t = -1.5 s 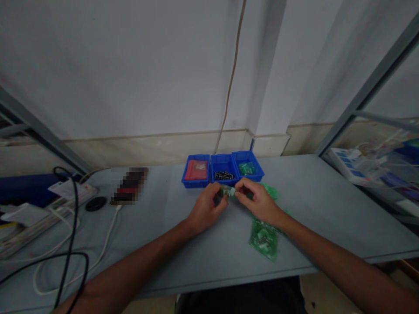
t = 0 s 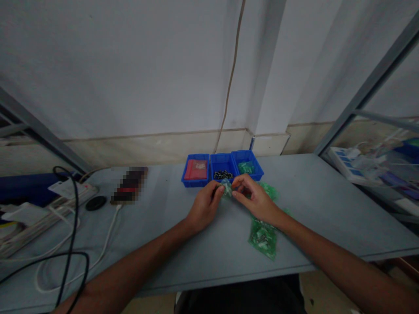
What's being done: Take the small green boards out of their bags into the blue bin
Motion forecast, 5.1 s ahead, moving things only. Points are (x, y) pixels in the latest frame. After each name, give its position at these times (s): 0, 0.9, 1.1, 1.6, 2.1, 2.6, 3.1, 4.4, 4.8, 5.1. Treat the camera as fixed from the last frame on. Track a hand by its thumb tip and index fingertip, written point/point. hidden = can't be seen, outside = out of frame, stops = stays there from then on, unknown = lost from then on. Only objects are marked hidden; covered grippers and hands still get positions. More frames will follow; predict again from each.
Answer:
small bag of green boards: (227, 188) (228, 186) (228, 186) (232, 192) (227, 188) (230, 193) (233, 193) (233, 196) (234, 190) (225, 185)
left hand: (224, 187)/(224, 195) (227, 191)/(228, 196) (228, 192)/(229, 193) (226, 196)/(231, 182) (224, 188)/(223, 200) (226, 188)/(224, 200) (225, 190)/(227, 187) (228, 192)/(227, 194) (235, 202)/(230, 189) (225, 189)/(225, 193)
right hand: (233, 193)/(233, 187) (235, 187)/(234, 186) (236, 185)/(237, 187) (236, 184)/(239, 186) (237, 187)/(235, 181) (233, 198)/(228, 186) (234, 188)/(242, 197) (233, 188)/(241, 200) (238, 182)/(236, 194) (235, 189)/(231, 188)

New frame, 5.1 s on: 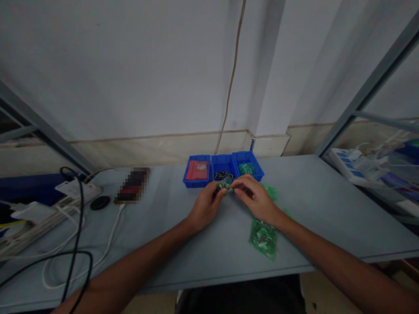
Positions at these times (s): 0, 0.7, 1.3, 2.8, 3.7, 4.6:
small bag of green boards: (226, 186) (225, 194) (232, 191) (234, 195) (232, 185) (225, 192)
left hand: (226, 189)/(226, 193) (221, 188)/(228, 188) (225, 200)/(230, 182) (231, 201)/(232, 187) (224, 189)/(229, 194) (221, 187)/(225, 197)
right hand: (235, 190)/(231, 188) (230, 196)/(233, 199) (235, 185)/(239, 195) (235, 186)/(243, 198) (236, 186)/(240, 192) (234, 194)/(230, 187)

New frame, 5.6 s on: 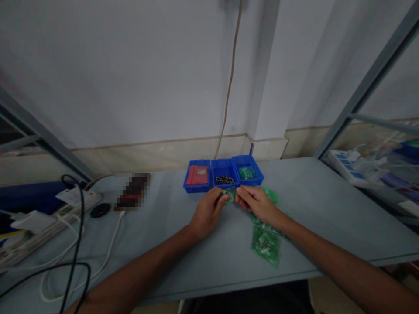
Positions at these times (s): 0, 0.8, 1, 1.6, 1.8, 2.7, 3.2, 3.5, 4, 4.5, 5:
small bag of green boards: (230, 194) (234, 195) (236, 194) (229, 194) (230, 194) (235, 195) (229, 190) (231, 193) (244, 179) (248, 171) (246, 173)
left hand: (227, 196)/(226, 202) (226, 194)/(228, 195) (229, 201)/(230, 185) (228, 194)/(226, 203) (227, 194)/(227, 203) (232, 201)/(233, 190) (227, 194)/(229, 203) (226, 191)/(223, 203) (226, 192)/(230, 203) stops
right hand: (237, 188)/(238, 203) (236, 190)/(244, 202) (237, 188)/(245, 200) (236, 194)/(233, 191) (237, 195)/(233, 190) (238, 188)/(243, 198) (237, 192)/(232, 183) (240, 189)/(233, 186) (246, 177)/(254, 188) (254, 171)/(252, 177) (243, 186)/(242, 191)

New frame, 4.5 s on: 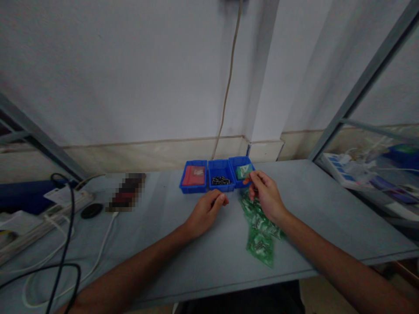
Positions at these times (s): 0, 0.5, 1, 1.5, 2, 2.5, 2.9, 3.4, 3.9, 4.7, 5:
small bag of green boards: hidden hidden (244, 218) (244, 218) (244, 218) (243, 212) (238, 204) (228, 192) (225, 189) (224, 191) (224, 193)
left hand: (224, 195)/(227, 205) (226, 197)/(227, 205) (228, 201)/(228, 207) (241, 228)/(249, 222) (246, 238)/(260, 221) (244, 235)/(252, 217) (229, 207)/(235, 201) (225, 199)/(222, 190) (221, 193)/(220, 196) (225, 194)/(224, 197) (225, 196)/(224, 197)
right hand: (250, 172)/(248, 179) (239, 187)/(238, 192) (232, 192)/(237, 203) (249, 173)/(242, 188) (253, 173)/(240, 188) (256, 172)/(238, 188) (239, 183)/(234, 188) (233, 189)/(232, 183) (231, 190)/(231, 189) (232, 192)/(235, 199) (230, 195)/(232, 200)

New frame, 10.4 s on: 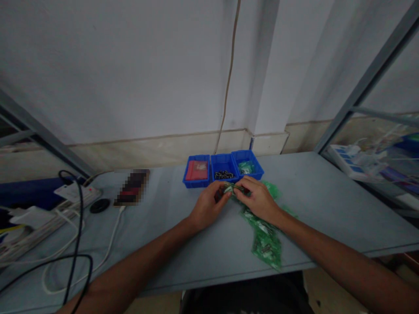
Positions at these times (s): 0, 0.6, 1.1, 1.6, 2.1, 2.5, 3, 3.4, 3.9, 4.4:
small bag of green boards: (229, 189) (226, 186) (228, 187) (227, 186) (228, 186) (228, 187) (233, 186) (239, 185) (229, 187) (228, 187)
left hand: (230, 193)/(230, 189) (226, 189)/(219, 171) (226, 191)/(220, 171) (227, 191)/(222, 173) (227, 190)/(224, 179) (220, 190)/(226, 178) (230, 195)/(231, 195) (235, 205)/(243, 188) (226, 191)/(226, 189) (228, 192)/(224, 197)
right hand: (235, 189)/(236, 194) (234, 191)/(233, 185) (234, 189)/(237, 193) (233, 190)/(235, 192) (236, 187)/(237, 184) (237, 189)/(232, 183) (238, 181)/(245, 192) (243, 176)/(246, 188) (240, 185)/(235, 183) (237, 185)/(237, 184)

